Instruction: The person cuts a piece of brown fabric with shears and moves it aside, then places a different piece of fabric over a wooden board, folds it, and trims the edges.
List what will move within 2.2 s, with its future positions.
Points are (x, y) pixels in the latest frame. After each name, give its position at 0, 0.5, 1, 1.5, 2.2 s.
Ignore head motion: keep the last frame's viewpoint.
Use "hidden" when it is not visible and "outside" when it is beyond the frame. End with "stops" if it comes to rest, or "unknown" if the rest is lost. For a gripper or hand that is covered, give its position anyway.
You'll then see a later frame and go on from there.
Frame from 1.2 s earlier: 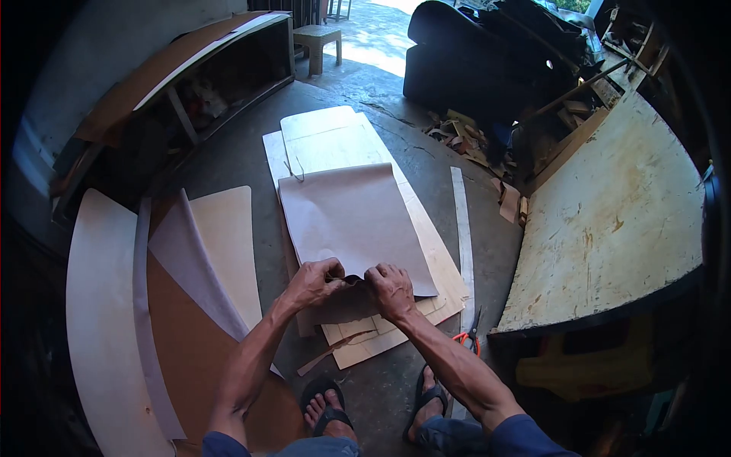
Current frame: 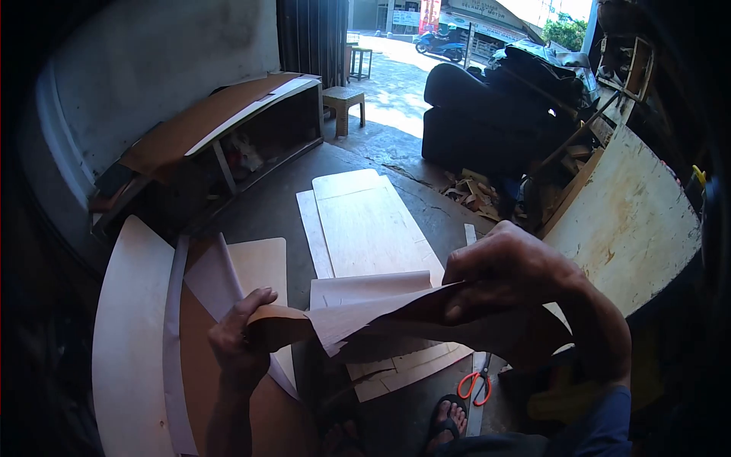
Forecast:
brown leather-like fabric sheet with grey backing: (400, 311) (376, 304) (368, 302) (371, 299) (385, 210)
second brown fabric piece with grey backing: (280, 329) (305, 369) (345, 423) stops

